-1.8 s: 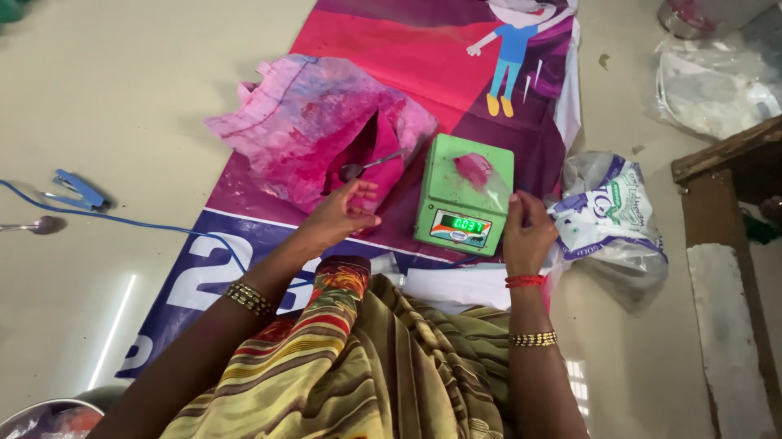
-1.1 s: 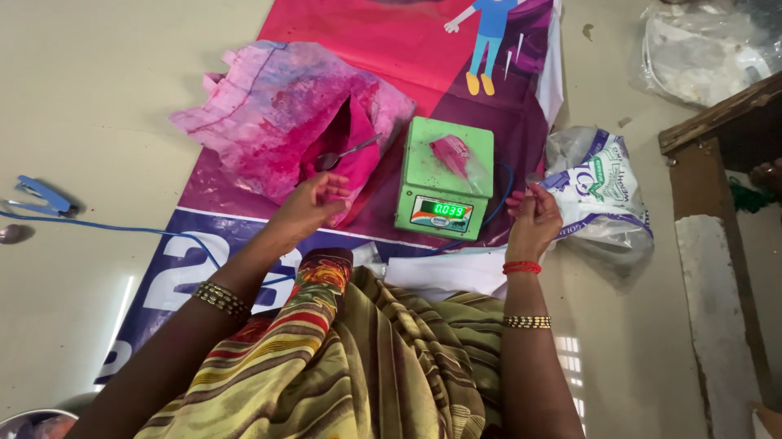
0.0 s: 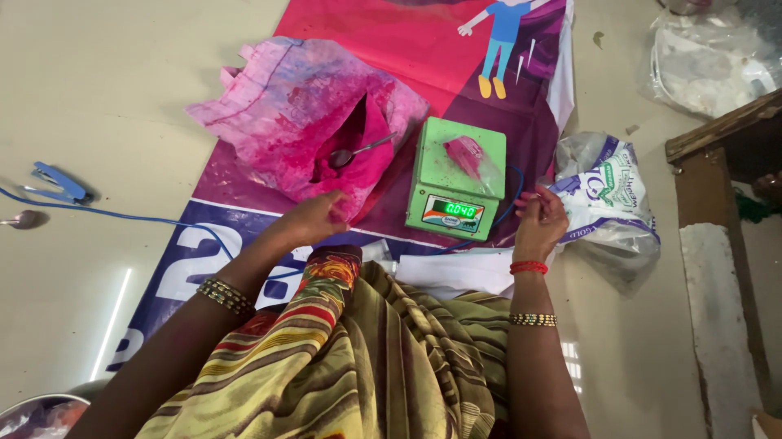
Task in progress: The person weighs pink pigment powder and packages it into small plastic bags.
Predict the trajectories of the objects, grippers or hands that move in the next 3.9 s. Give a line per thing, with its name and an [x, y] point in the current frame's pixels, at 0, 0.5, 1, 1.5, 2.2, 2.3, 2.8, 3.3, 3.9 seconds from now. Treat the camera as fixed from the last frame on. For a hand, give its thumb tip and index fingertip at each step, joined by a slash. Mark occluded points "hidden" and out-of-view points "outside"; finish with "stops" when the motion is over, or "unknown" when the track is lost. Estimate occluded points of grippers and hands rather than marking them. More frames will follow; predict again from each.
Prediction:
small clear plastic bag: hidden hidden hidden hidden hidden hidden [361, 240] [366, 202] [373, 217]
left hand: [347, 229]/[349, 199] [370, 262]/[377, 235] [368, 273]/[377, 245] [373, 315]/[382, 295] [371, 322]/[377, 309] [370, 309]/[374, 297] [348, 236]/[342, 224] [364, 211]/[361, 199] [385, 228]/[371, 227]
right hand: [534, 196]/[535, 187] [539, 195]/[541, 185] [536, 195]/[538, 185] [532, 195]/[532, 186] [372, 279]/[369, 248] [371, 280]/[367, 254] [384, 238]/[380, 237] [382, 231]/[383, 217] [388, 219]/[394, 180]

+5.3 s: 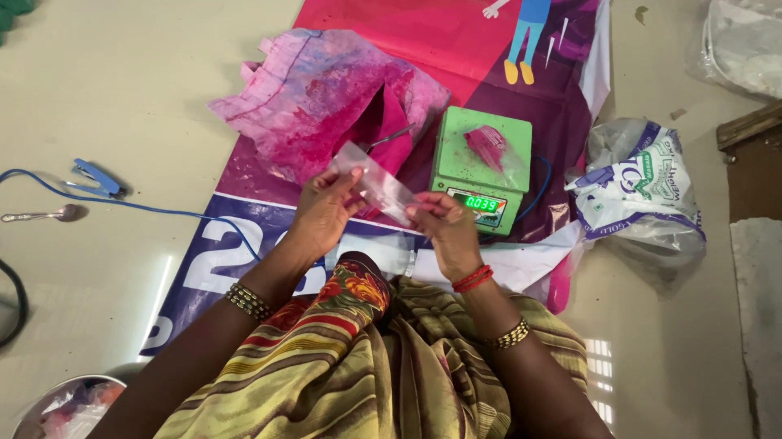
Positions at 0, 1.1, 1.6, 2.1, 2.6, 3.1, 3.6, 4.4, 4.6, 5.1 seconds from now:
small clear plastic bag: [376, 185] [384, 226] [392, 222] [399, 216] [392, 220] [385, 227] [386, 223] [388, 243] [384, 248] [387, 225]
left hand: [353, 172]/[356, 172] [392, 231]/[369, 221] [389, 227]/[383, 223] [403, 246]/[391, 181] [387, 246]/[390, 195] [378, 249]/[390, 216] [377, 251]/[385, 209] [380, 259]/[394, 206] [376, 275]/[394, 226] [389, 244]/[386, 191]
right hand: [411, 213]/[415, 198] [394, 227]/[390, 214] [401, 229]/[400, 212] [409, 211]/[411, 210] [400, 233]/[399, 223] [389, 257]/[389, 243] [396, 252]/[386, 239] [377, 262]/[369, 244] [379, 276]/[364, 257] [387, 230]/[376, 215]

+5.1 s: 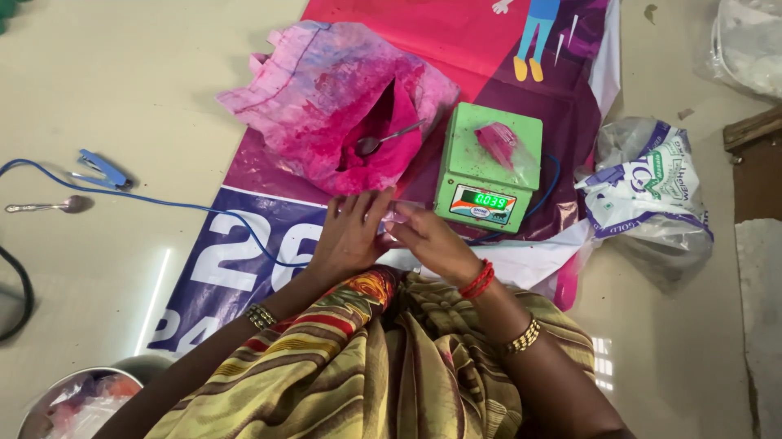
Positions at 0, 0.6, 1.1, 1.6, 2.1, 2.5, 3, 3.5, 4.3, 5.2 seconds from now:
metal scooping spoon: [386, 138] [386, 138] [374, 144] [383, 146] [390, 153] [438, 196] [545, 232] [535, 208] [528, 194] [375, 175]
small clear plastic bag: [390, 223] [376, 220] [325, 205] [327, 199] [320, 199] [327, 181] [340, 181] [334, 183] [335, 182] [298, 176]
left hand: [392, 243]/[389, 189] [372, 238]/[367, 193] [338, 233]/[327, 196] [339, 225]/[326, 189] [335, 224]/[321, 188] [348, 206]/[333, 168] [363, 212]/[350, 171] [358, 210]/[343, 171] [358, 210]/[345, 170] [325, 202]/[308, 163]
right hand: [390, 228]/[379, 213] [392, 202]/[383, 190] [397, 129]/[402, 119] [401, 143]/[399, 140] [418, 155]/[414, 152] [480, 212]/[475, 207] [584, 262]/[579, 256] [568, 234]/[563, 229] [546, 234]/[548, 215] [409, 191]/[404, 176]

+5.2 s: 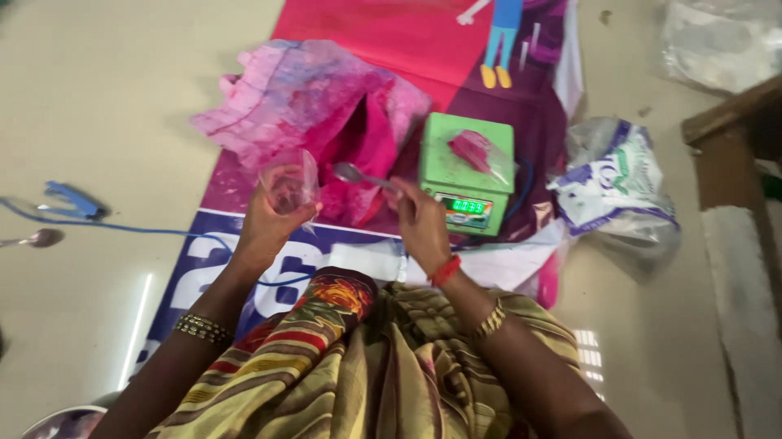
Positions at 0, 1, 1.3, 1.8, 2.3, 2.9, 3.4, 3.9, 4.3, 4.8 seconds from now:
metal scooping spoon: [367, 179] [385, 155] [385, 160] [383, 163] [497, 225] [527, 199] [523, 190] [519, 207] [380, 141] [352, 150]
small clear plastic bag: [291, 183] [271, 189] [285, 187] [286, 185] [302, 180] [302, 180] [302, 180] [306, 181] [265, 184] [272, 194]
left hand: [318, 207]/[300, 170] [301, 211]/[280, 176] [313, 212]/[292, 175] [315, 211]/[295, 174] [328, 207]/[313, 168] [328, 209]/[312, 170] [330, 209]/[315, 169] [331, 209]/[316, 169] [295, 209]/[273, 173] [292, 217]/[275, 177]
right hand: [401, 194]/[395, 179] [410, 157]/[406, 152] [414, 163]/[408, 159] [420, 172]/[413, 168] [553, 256]/[543, 247] [565, 230]/[559, 221] [549, 230]/[547, 213] [558, 248]/[556, 236] [401, 154]/[396, 139] [376, 164]/[355, 145]

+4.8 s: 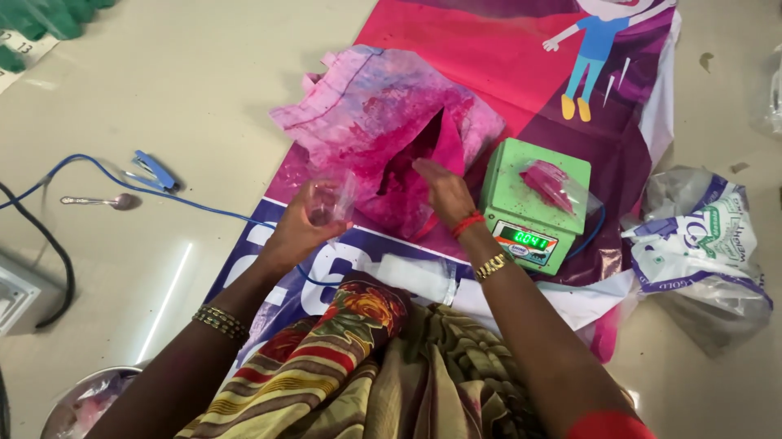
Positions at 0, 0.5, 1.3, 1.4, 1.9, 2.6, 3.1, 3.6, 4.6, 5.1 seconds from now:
metal scooping spoon: [413, 165] [440, 170] [417, 186] [419, 186] [428, 167] [417, 175] [366, 184] [402, 160] [398, 196] [417, 166]
small clear plastic bag: [334, 200] [345, 197] [351, 194] [353, 191] [368, 179] [377, 178] [374, 175] [343, 174] [333, 182] [357, 176]
left hand: [350, 226]/[339, 183] [358, 225]/[346, 184] [358, 220]/[342, 176] [360, 219]/[344, 174] [370, 210]/[353, 167] [377, 209]/[358, 166] [382, 195]/[364, 153] [358, 196]/[337, 153] [345, 206]/[324, 163] [364, 205]/[342, 162]
right hand: [434, 181]/[416, 160] [471, 167]/[464, 160] [453, 182]/[447, 180] [459, 180]/[453, 178] [486, 152]/[478, 150] [471, 151]/[465, 150] [418, 153]/[404, 146] [465, 145]/[456, 135] [447, 188]/[440, 185] [488, 155]/[479, 155]

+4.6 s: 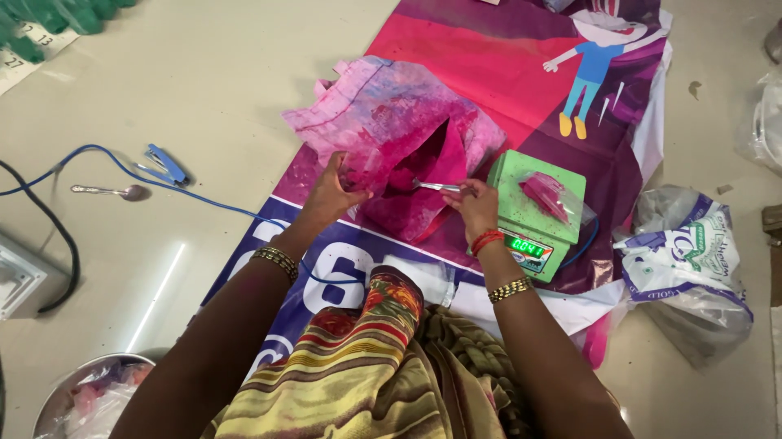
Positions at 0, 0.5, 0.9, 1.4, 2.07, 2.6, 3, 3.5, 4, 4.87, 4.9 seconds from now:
metal scooping spoon: [425, 185] [457, 151] [454, 145] [444, 149] [468, 132] [437, 191] stops
small clear plastic bag: [362, 171] [384, 167] [398, 165] [401, 166] [386, 161] [388, 163] [406, 162] [422, 177] [442, 218] [443, 245] [443, 246]
left hand: [372, 194]/[354, 153] [389, 194]/[370, 153] [400, 193]/[382, 150] [406, 194]/[385, 150] [403, 184]/[381, 138] [404, 187]/[385, 142] [432, 190]/[404, 139] [414, 188]/[415, 143] [422, 209]/[431, 194] [432, 237]/[435, 229] [432, 238]/[435, 229]
right hand: [463, 184]/[456, 182] [509, 152]/[500, 152] [507, 136]/[497, 135] [493, 135]/[481, 134] [513, 134]/[503, 129] [426, 154]/[428, 127] [425, 163]/[419, 157] [444, 180]/[434, 175] [465, 216]/[454, 207] [521, 242]/[512, 229] [541, 237]/[535, 224]

